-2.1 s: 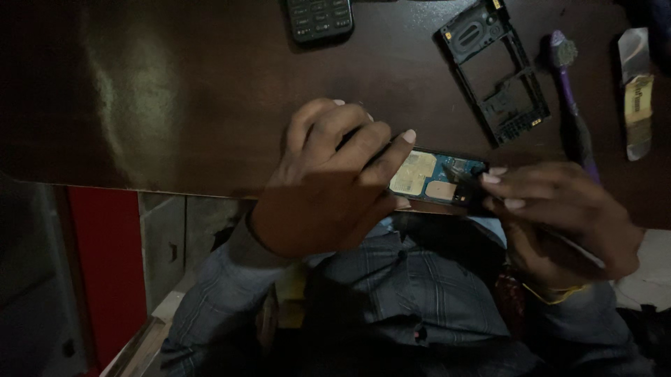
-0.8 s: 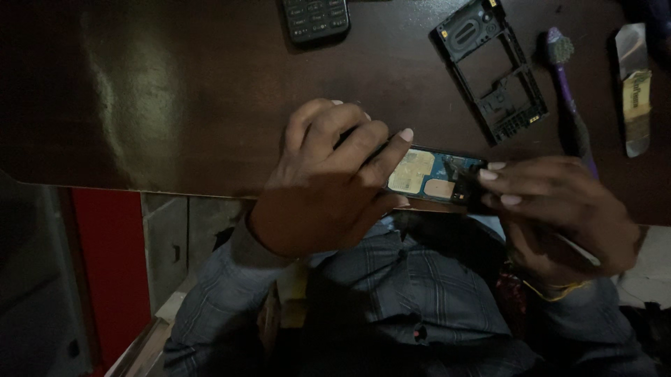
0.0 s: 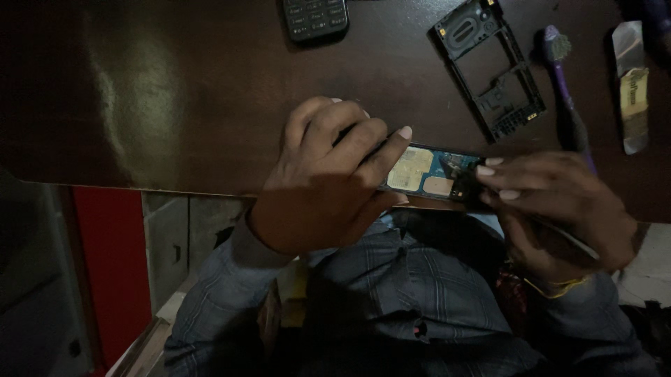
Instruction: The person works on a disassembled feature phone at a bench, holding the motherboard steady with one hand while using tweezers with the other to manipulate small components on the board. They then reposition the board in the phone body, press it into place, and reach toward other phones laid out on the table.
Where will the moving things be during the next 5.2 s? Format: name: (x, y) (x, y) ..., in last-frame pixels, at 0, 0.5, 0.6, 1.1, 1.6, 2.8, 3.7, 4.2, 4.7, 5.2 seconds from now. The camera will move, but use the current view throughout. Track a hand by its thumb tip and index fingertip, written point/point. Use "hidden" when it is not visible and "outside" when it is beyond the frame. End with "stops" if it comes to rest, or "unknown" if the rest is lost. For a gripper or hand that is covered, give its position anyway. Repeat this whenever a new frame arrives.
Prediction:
metal tweezers: (518, 209) (514, 211) (512, 209) (516, 211) (519, 211) (529, 208) (534, 217) (543, 222) (524, 224) (513, 226)
left hand: (408, 203)/(406, 138) (406, 207)/(406, 139) (406, 205)/(406, 139) (410, 207)/(409, 138) (409, 206)/(406, 141) (414, 207)/(411, 141) (411, 210)/(412, 142) (414, 215)/(400, 145) (411, 229)/(406, 150) (401, 217)/(405, 150)
right hand: (488, 205)/(505, 196) (487, 207)/(504, 196) (485, 204)/(502, 192) (491, 206)/(500, 191) (486, 206)/(502, 195) (500, 204)/(514, 186) (507, 213)/(518, 202) (513, 216)/(532, 204) (491, 214)/(509, 208) (484, 223)/(495, 213)

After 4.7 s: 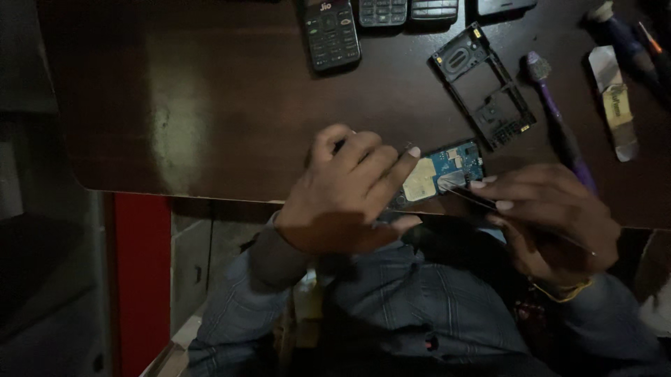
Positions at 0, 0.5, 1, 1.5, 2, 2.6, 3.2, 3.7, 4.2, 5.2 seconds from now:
metal tweezers: (517, 215) (507, 216) (505, 217) (528, 217) (527, 217) (528, 217) (531, 214) (529, 216) (530, 214) (524, 215)
left hand: (417, 223)/(410, 153) (408, 214)/(409, 153) (405, 213)/(410, 153) (410, 213)/(412, 149) (413, 212)/(414, 152) stops
right hand: (488, 209)/(502, 199) (482, 216)/(490, 204) (485, 223)/(494, 206) (506, 210)/(522, 202) (499, 223)/(512, 204) (508, 212)/(515, 202) (510, 205)/(519, 198) (509, 212)/(517, 202) (500, 211)/(514, 197) (500, 215)/(512, 200)

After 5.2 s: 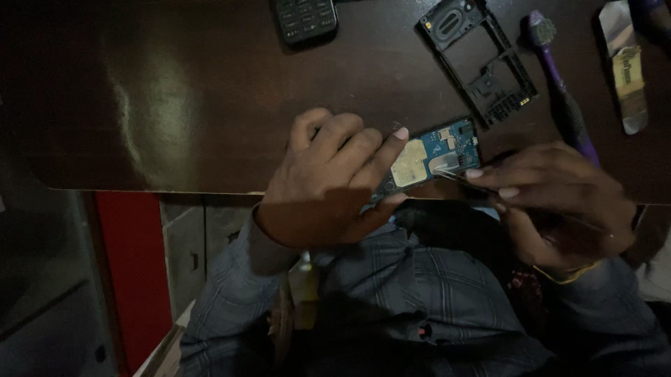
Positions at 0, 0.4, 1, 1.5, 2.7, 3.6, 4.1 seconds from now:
metal tweezers: (523, 202) (519, 198) (523, 196) (535, 195) (537, 204) (524, 208) (528, 206)
right hand: (496, 201)/(510, 186) (494, 193)/(509, 185) (495, 186)/(511, 184) (505, 180)/(522, 179) (508, 190)/(528, 186) (501, 198)/(519, 191) (498, 206)/(512, 195)

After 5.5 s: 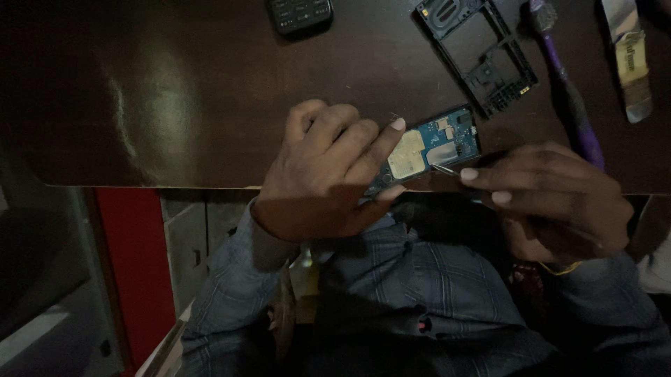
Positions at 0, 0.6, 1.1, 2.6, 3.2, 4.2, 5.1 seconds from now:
metal tweezers: (516, 204) (525, 204) (560, 197) (546, 197) (553, 201) (548, 201) (562, 206)
left hand: (401, 190)/(398, 126) (402, 190)/(397, 128) (403, 191)/(400, 126) (404, 179)/(398, 120) (397, 170)/(387, 121) (394, 163)/(391, 116) (395, 170)/(389, 117)
right hand: (494, 194)/(508, 191) (505, 201)/(516, 186) (523, 182)/(553, 176) (532, 224)/(532, 186) (533, 180)/(528, 159) (535, 194)/(531, 182) (559, 218)/(552, 202)

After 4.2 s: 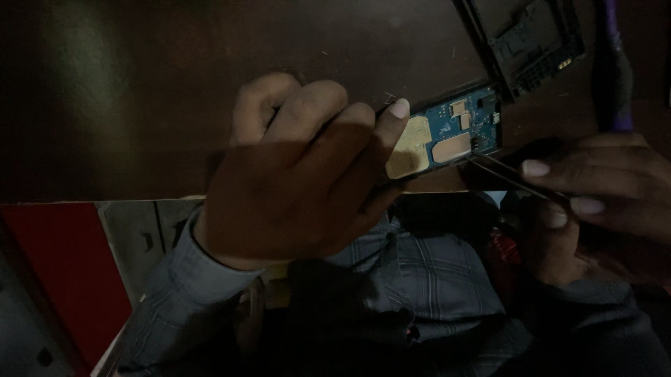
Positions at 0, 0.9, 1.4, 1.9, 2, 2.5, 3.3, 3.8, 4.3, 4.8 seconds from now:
opened phone with blue motherboard: (419, 143) (421, 140) (419, 141) (417, 149) (417, 151) (422, 151) (413, 145) (409, 132) stops
metal tweezers: (571, 206) (574, 204) (587, 206) (600, 188) (596, 192) (596, 196) (590, 191) (592, 201) stops
left hand: (397, 172)/(399, 106) (397, 181)/(395, 108) (397, 168)/(397, 107) (402, 172)/(404, 109) (394, 167)/(406, 110) (390, 155)/(411, 114) (391, 153)/(401, 105) (381, 148)/(388, 97) (386, 149)/(392, 98) (387, 156)/(395, 98)
right hand: (553, 195)/(554, 183) (569, 216)/(565, 200) (617, 182)/(626, 177) (599, 188)/(578, 177) (600, 185)/(575, 168) (579, 192)/(565, 162) (583, 190)/(572, 182) (581, 219)/(554, 182) (591, 201)/(566, 173) (597, 214)/(555, 187)

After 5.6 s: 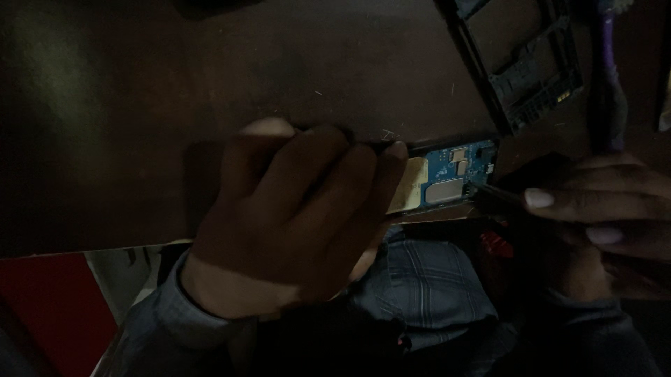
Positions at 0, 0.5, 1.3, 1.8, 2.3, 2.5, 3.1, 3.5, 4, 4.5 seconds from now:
opened phone with blue motherboard: (417, 182) (417, 184) (425, 187) (435, 201) (462, 238) (467, 244) (465, 249) (465, 249) (453, 258) (449, 258)
metal tweezers: (582, 226) (585, 226) (580, 228) (658, 249) outside outside outside outside outside hidden
left hand: (398, 208)/(397, 150) (400, 216)/(393, 153) (407, 217)/(402, 154) (401, 251)/(427, 176) (428, 281)/(460, 221) (431, 289)/(460, 232) (464, 338)/(535, 278) (448, 364)/(498, 319) (446, 357)/(479, 321) (443, 351)/(464, 330)
right hand: (585, 243)/(561, 214) (585, 245)/(562, 220) (591, 248)/(567, 218) (603, 237)/(661, 239) outside outside (649, 182)/outside outside outside (634, 217)/outside

